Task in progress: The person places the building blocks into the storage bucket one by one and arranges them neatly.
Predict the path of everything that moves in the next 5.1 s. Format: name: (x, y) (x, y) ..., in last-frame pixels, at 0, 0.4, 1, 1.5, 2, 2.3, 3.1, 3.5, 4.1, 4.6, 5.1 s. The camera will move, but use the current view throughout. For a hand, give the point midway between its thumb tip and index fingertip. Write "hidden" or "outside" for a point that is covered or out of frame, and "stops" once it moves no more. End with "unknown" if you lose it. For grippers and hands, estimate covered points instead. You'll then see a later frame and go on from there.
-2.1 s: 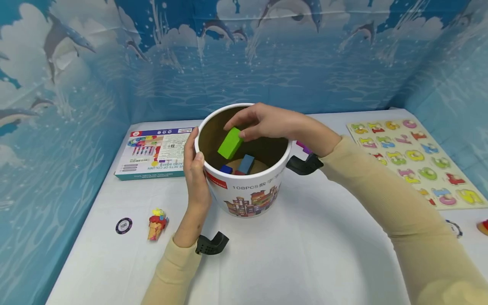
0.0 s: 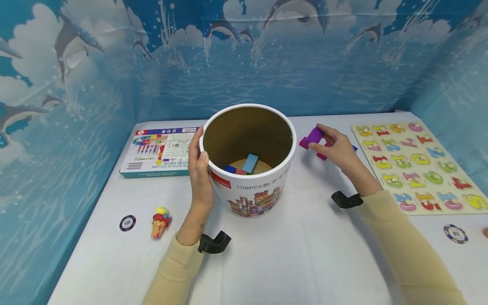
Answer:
purple rectangular block: (314, 137) (297, 115) (248, 121) (240, 151) (264, 163) stops
long magenta block: (323, 154) (323, 154) (323, 154) (323, 154) (323, 154) (323, 154) (320, 153) (318, 134) (250, 109) (237, 131) (241, 144)
right hand: (321, 133) (306, 112) (254, 120) (243, 151) (262, 123) (336, 131) (326, 152) (325, 134) (259, 108) (240, 130) (244, 143)

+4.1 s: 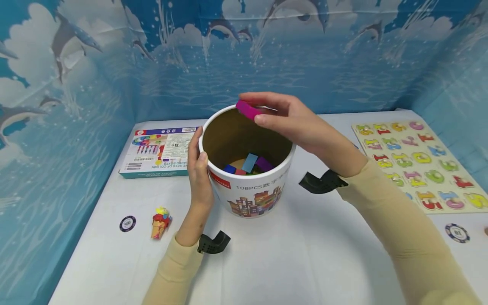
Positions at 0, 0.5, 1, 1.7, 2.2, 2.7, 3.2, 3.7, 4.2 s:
long magenta block: (249, 111) (236, 132) (240, 145) (254, 171) stops
dark blue rectangular block: (348, 145) (348, 145) (348, 145) (348, 145) (345, 143) (330, 145) (306, 108) (246, 110) (257, 151)
right hand: (259, 108) (240, 130) (244, 143) (344, 108) (348, 140) (342, 144) (320, 109) (264, 103) (248, 132)

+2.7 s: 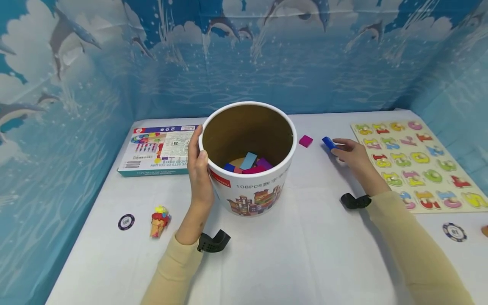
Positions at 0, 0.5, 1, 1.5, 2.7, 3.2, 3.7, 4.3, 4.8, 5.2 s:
dark blue rectangular block: (329, 144) (307, 107) (247, 109) (258, 151) hidden hidden hidden hidden hidden hidden
small red block: hidden hidden hidden hidden hidden (297, 154) (310, 131) (255, 111) (245, 129) (245, 140)
right hand: (341, 143) (320, 108) (265, 102) (249, 131) (297, 138) (296, 155) (317, 131) (264, 108) (251, 130) (251, 133)

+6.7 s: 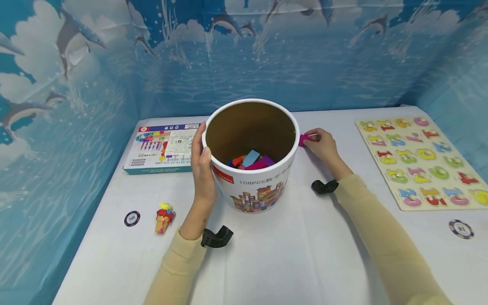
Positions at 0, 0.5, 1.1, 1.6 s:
magenta cube block: (303, 141) (313, 114) (266, 101) (248, 131)
right hand: (313, 137) (323, 111) (274, 97) (253, 129)

